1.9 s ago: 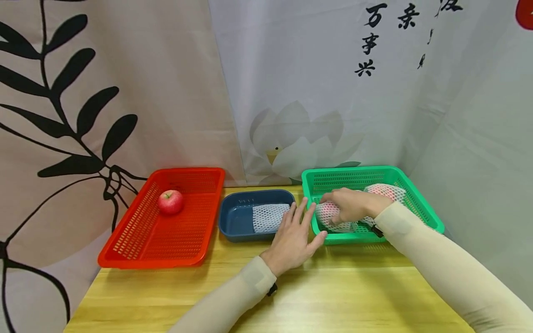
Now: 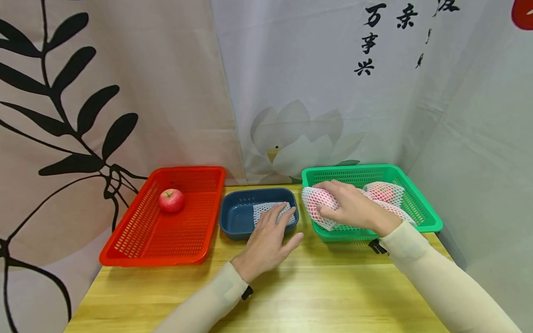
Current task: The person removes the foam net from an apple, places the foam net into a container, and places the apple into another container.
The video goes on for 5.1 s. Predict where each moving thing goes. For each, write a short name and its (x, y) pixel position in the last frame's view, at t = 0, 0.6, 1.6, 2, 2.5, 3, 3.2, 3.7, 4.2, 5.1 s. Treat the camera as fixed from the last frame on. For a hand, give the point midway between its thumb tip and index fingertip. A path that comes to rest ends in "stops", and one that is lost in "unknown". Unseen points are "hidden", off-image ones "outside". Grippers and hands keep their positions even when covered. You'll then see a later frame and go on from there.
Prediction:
red apple: (321, 204) (310, 213) (291, 243) (287, 253) (284, 260) (284, 256) (284, 256) (283, 256) (283, 255) (286, 248)
white foam net: (320, 206) (308, 215) (289, 244) (286, 254) (283, 262) (284, 257) (284, 256) (282, 256) (282, 255) (284, 248)
left hand: (293, 220) (283, 224) (267, 239) (263, 245) (259, 247) (260, 249) (261, 248) stops
right hand: (309, 197) (298, 205) (279, 234) (278, 244) (276, 253) (279, 242) (277, 245) (274, 252) (277, 253) (280, 247)

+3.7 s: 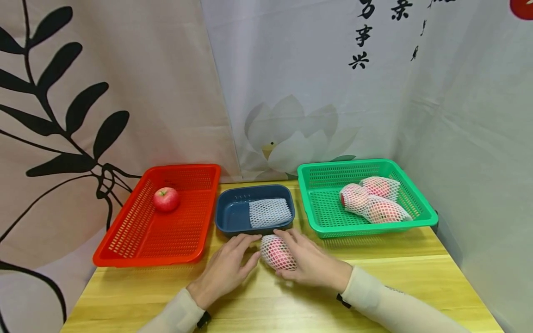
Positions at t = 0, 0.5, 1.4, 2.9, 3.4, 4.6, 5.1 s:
red apple: (279, 253) (280, 253) (282, 246) (275, 247) (266, 245) (259, 243) (258, 240)
white foam net: (278, 253) (279, 253) (280, 246) (284, 247) (277, 244) (278, 244) (282, 242)
left hand: (256, 245) (257, 245) (258, 242) (274, 246) (265, 244) (262, 243) (260, 242)
right hand: (270, 250) (273, 251) (276, 245) (276, 242) (280, 242) (277, 239) (280, 233)

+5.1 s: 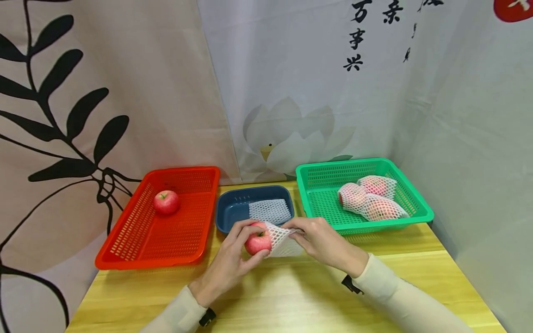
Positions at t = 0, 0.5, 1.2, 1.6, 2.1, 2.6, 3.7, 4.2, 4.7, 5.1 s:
white foam net: (282, 240) (282, 233) (271, 212) (272, 205) (270, 202) (267, 199) (264, 200) (263, 206) stops
right hand: (280, 232) (282, 221) (275, 197) (273, 191) (269, 187) (264, 184) (260, 186) (261, 204) (264, 217) (268, 218)

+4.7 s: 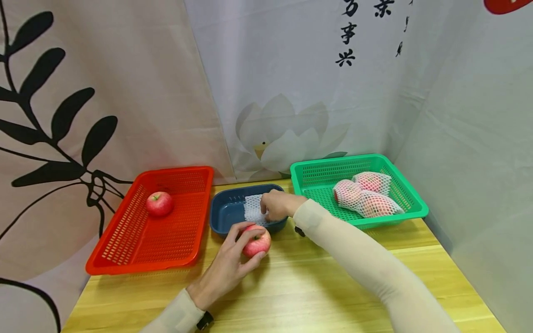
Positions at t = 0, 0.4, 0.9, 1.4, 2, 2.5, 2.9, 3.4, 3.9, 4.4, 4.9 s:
red apple: (257, 240) (256, 241) (254, 241) (253, 240) (245, 235) (234, 226) (225, 216) (216, 207) (204, 197) (192, 191) (187, 187)
left hand: (260, 243) (260, 242) (258, 241) (257, 239) (247, 232) (237, 221) (228, 212) (218, 203) (205, 191) (191, 185) (188, 182)
right hand: (259, 217) (262, 217) (261, 213) (261, 210) (262, 212) (267, 210) (275, 210) (286, 209) (292, 203) (300, 199) (306, 197)

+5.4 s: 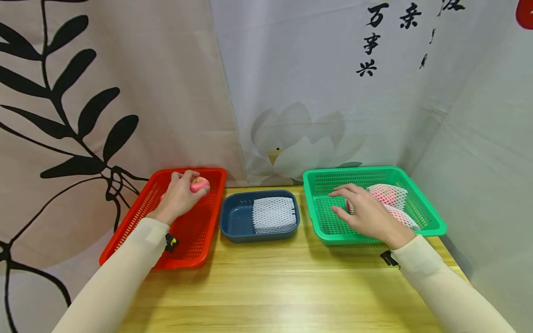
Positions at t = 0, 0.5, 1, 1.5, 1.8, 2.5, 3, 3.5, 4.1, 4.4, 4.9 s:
left hand: (199, 182) (198, 185) (198, 190) (199, 192) (199, 190) (204, 180) (222, 180) (254, 193) (294, 213) (304, 218) (313, 218)
right hand: (326, 204) (333, 198) (339, 195) (343, 192) (345, 190) (356, 183) (358, 183) (361, 185) (364, 186) (368, 186) (379, 185)

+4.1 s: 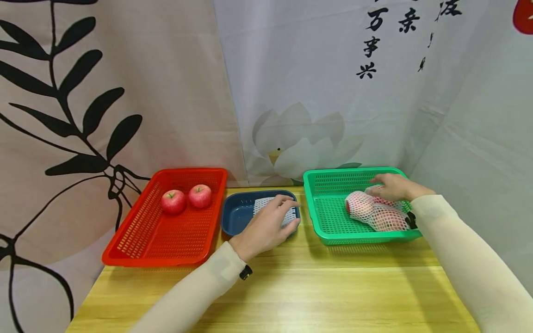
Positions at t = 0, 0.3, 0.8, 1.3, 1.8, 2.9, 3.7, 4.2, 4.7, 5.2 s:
apple in white foam net: (382, 196) (382, 196) (382, 196) (376, 192) (371, 191) (370, 188) (352, 177) (338, 181) (327, 191) (321, 201)
left hand: (295, 212) (305, 217) (314, 218) (316, 214) stops
right hand: (364, 186) (368, 187) (378, 185) (370, 187) (370, 195) (371, 190) (358, 177) (344, 179) (332, 188) (326, 199)

